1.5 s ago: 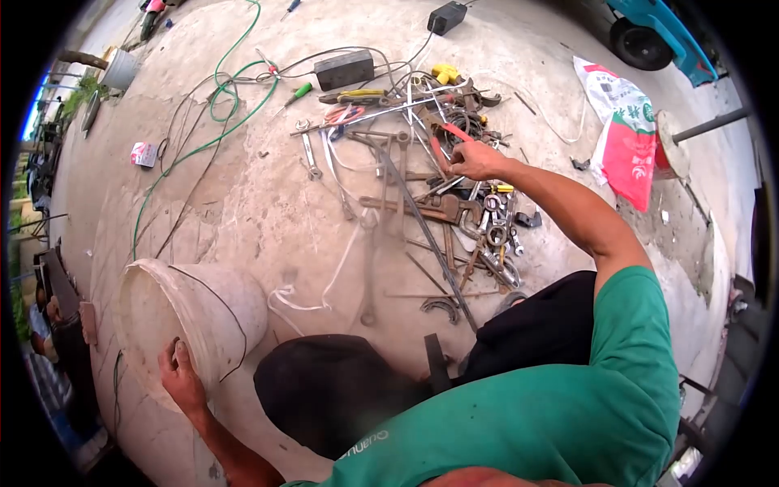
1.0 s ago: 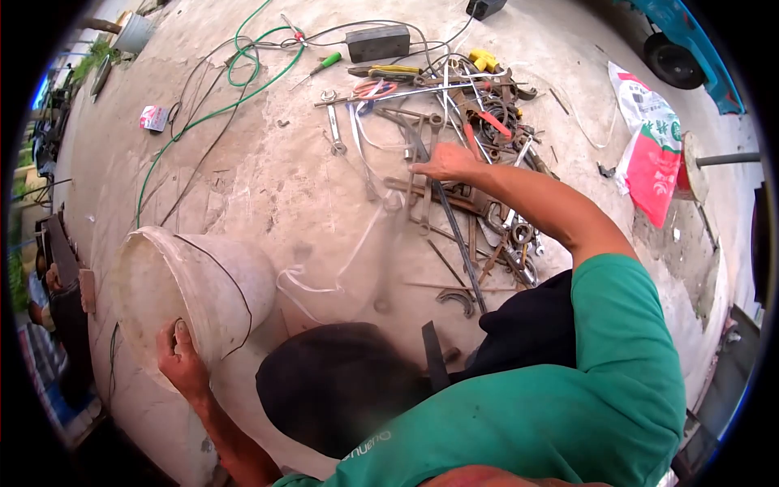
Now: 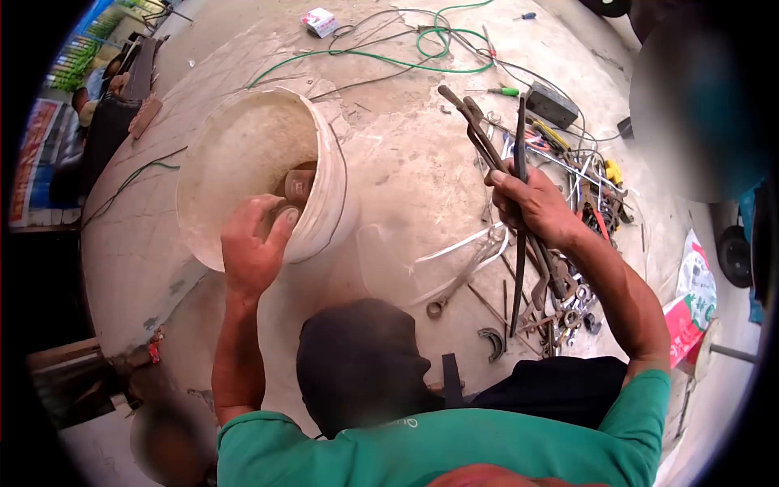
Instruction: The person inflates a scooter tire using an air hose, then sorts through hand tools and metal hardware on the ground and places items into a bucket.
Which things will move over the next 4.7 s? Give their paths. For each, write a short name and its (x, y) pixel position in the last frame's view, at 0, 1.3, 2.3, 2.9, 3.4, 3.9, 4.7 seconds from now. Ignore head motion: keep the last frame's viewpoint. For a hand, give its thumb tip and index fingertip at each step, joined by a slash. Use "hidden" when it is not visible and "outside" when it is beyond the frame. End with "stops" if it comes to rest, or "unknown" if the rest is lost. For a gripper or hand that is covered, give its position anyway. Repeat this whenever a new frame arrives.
long black pry bar: (520, 213) (410, 161) (142, 161) (280, 88) stops
rusty T-wrench and ring spanner bunch: (505, 177) (263, 165) stops
red-handled locking pliers with round black part: (596, 217) (596, 217) (596, 217) (582, 222) (583, 223) (588, 226) (560, 211)
left hand: (287, 213)/(277, 199) (260, 163)/(266, 165) (34, 176)/(43, 176) (217, 199)/(224, 201) (230, 183)/(234, 191) (239, 200)/(240, 204) (245, 207)/(241, 202)
right hand: (490, 174)/(496, 191) (402, 222)/(402, 219) (611, 195)/(613, 193) (591, 215)/(621, 209) (592, 231)/(614, 224) (604, 228)/(613, 223) (600, 206)/(598, 183)

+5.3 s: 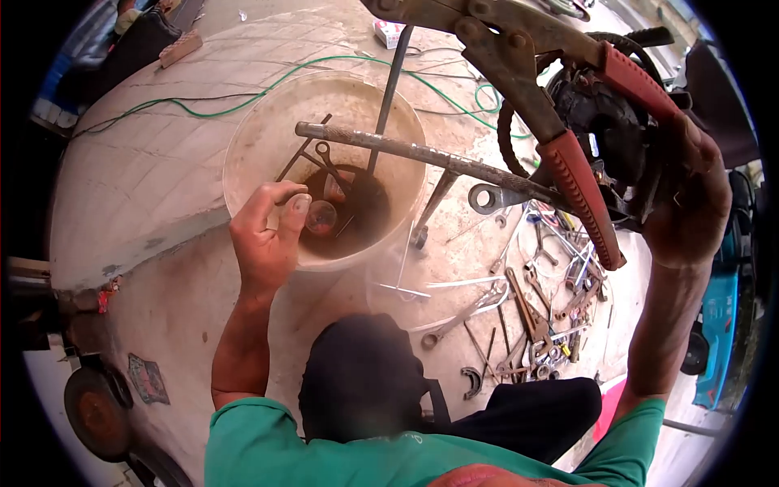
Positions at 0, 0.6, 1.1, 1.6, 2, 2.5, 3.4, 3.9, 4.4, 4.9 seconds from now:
red-handled locking pliers with round black part: (578, 103) (334, 211) stops
long steel T-handle socket wrench: (448, 177) (389, 242) (423, 229) (440, 223) (440, 220) (492, 204) (379, 131) stops
chrome T-handle socket wrench: (403, 268) (418, 277) (425, 282) (425, 282) (425, 282) (491, 260) (407, 231) stops
left hand: (301, 197)/(297, 190) (256, 196)/(268, 187) (298, 196)/(297, 194) (311, 204)/(308, 203) (313, 205)/(310, 202) (309, 203)/(309, 201) (247, 203)/(268, 203) (273, 189)/(282, 197) (293, 188)/(289, 201) (289, 190)/(289, 201)
right hand: (702, 145)/(661, 99) (333, 151)/(355, 117) (433, 216)/(440, 182) (409, 241)/(439, 234) (421, 245)/(436, 232) (485, 212)/(487, 206) (439, 196)/(441, 150) (543, 321)/(557, 299) (532, 328)/(545, 311) (533, 326)/(541, 313)

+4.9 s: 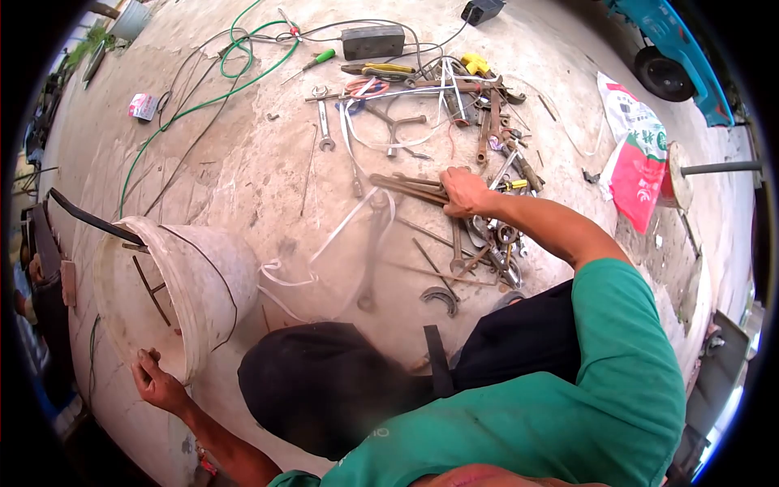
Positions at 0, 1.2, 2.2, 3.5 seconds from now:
large rusty pipe wrench: (426, 191) (310, 159) (182, 311) hidden
left hand: (140, 354)/(150, 354) (145, 354)/(149, 358) (129, 401)/(133, 379) (135, 338)/(148, 345)
right hand: (449, 203)/(449, 182) (294, 202)/(307, 188) (140, 337)/(134, 317) (520, 189)/(524, 181)

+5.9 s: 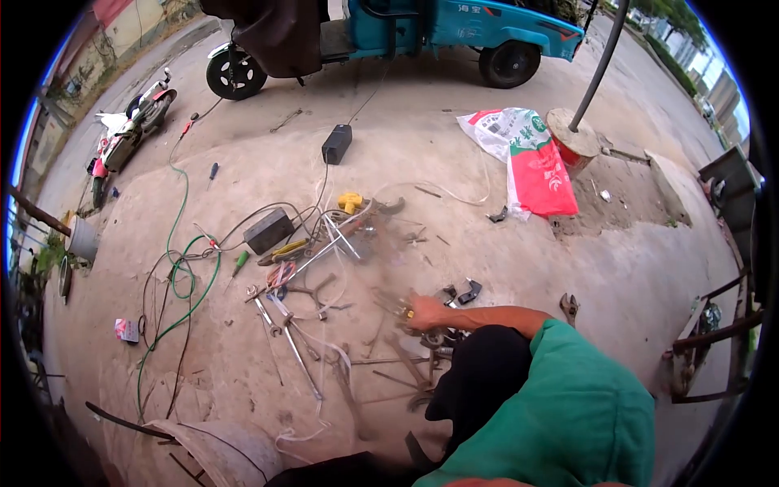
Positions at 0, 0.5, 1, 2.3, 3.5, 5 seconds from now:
bunch of tools with yellow-handled screwdriver: hidden (401, 316) (301, 278) hidden hidden hidden
bunch of silver wrenches: (441, 335) (441, 335) (441, 335) (432, 341) (344, 356) hidden

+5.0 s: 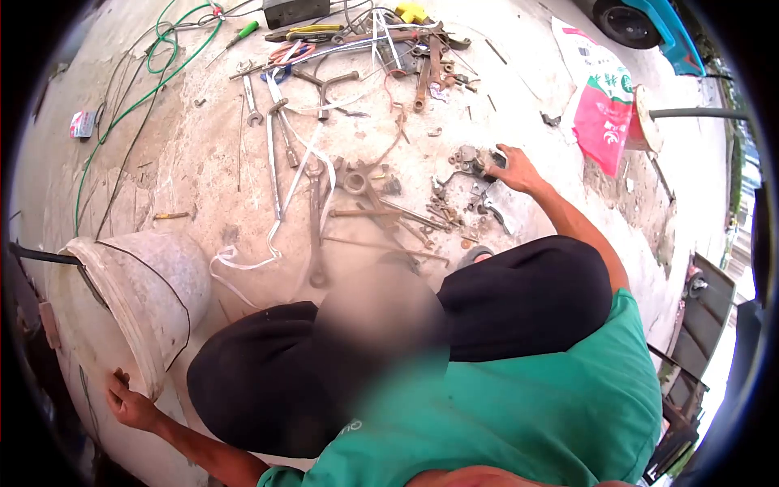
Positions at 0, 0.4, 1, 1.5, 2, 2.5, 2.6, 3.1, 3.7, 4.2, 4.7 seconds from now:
black lever bracket: (489, 164) (457, 185) (426, 201) (429, 203) (415, 217) (425, 217) (428, 214) (455, 191) (467, 147) (246, 134) hidden
bunch of rusty spanners and rods: (380, 209) (380, 209) (380, 209) (386, 211) (389, 228) (385, 223) (385, 223) (384, 225) (186, 144) (75, 357) (95, 314)
left hand: (106, 374)/(112, 370) (106, 365)/(115, 367) (248, 189)/(240, 176) (373, 217)/(386, 173) (387, 234)/(399, 207) (382, 231)/(386, 221) (384, 231)/(385, 223) (384, 231)/(385, 224) (210, 206)/(201, 174) (79, 362)/(76, 357) (130, 420)/(113, 391)
right hand: (488, 169)/(498, 146) (456, 201)/(461, 168) (430, 216)/(423, 183) (434, 222)/(435, 187) (422, 225)/(413, 204) (425, 225)/(423, 206) (426, 223)/(426, 205) (450, 201)/(451, 182) (463, 156)/(460, 145) (273, 142)/(271, 119) (177, 272)/(167, 232)

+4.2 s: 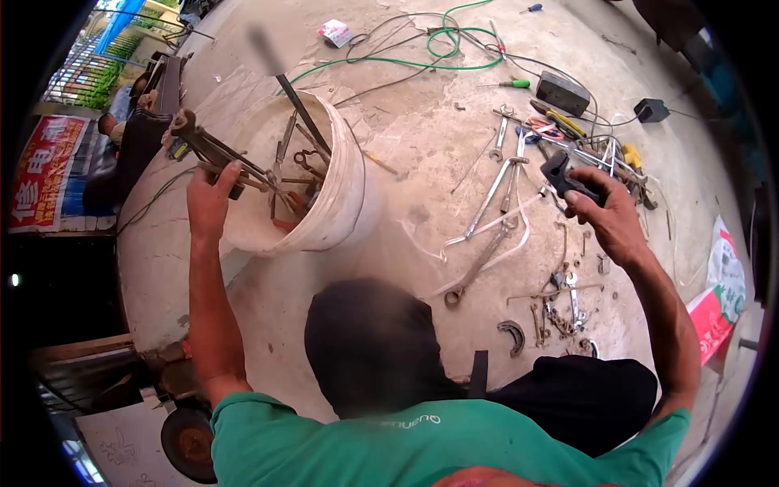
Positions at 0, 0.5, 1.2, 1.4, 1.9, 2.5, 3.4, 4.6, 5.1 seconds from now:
bunch of rusty spanners and rods: (229, 161) (316, 158) hidden hidden hidden hidden hidden hidden hidden
large rusty combination wrench: (482, 261) (483, 259) (483, 257) (483, 258) (468, 256) (502, 243) (198, 173) hidden hidden
thin rusty hooked rod: (554, 292) (554, 292) (552, 295) (559, 289) (563, 287) (562, 247) (159, 183) hidden hidden
small silver open-end wrench: (575, 298) (574, 294) (573, 288) (572, 287) (571, 296) (568, 269) (131, 170) hidden hidden
curved silver brake lever: (589, 347) (589, 347) (589, 347) (589, 347) (589, 347) (589, 347) (590, 352) (569, 324) (575, 317)
left hand: (236, 167)/(230, 161) (252, 244)/(263, 213) (478, 272)/(470, 260) (479, 272)/(470, 260) (465, 267)/(460, 260) (516, 258)/(510, 253) (129, 157)/(145, 138) (534, 328)/(572, 310) (554, 314)/(565, 303)
right hand: (569, 195)/(565, 179) (437, 203)/(437, 174) (579, 301)/(581, 288) (581, 305)/(585, 299) (573, 312)/(578, 307) (574, 286)/(575, 279) (589, 362)/(599, 347) (562, 345)/(577, 327) (572, 333)/(583, 320)

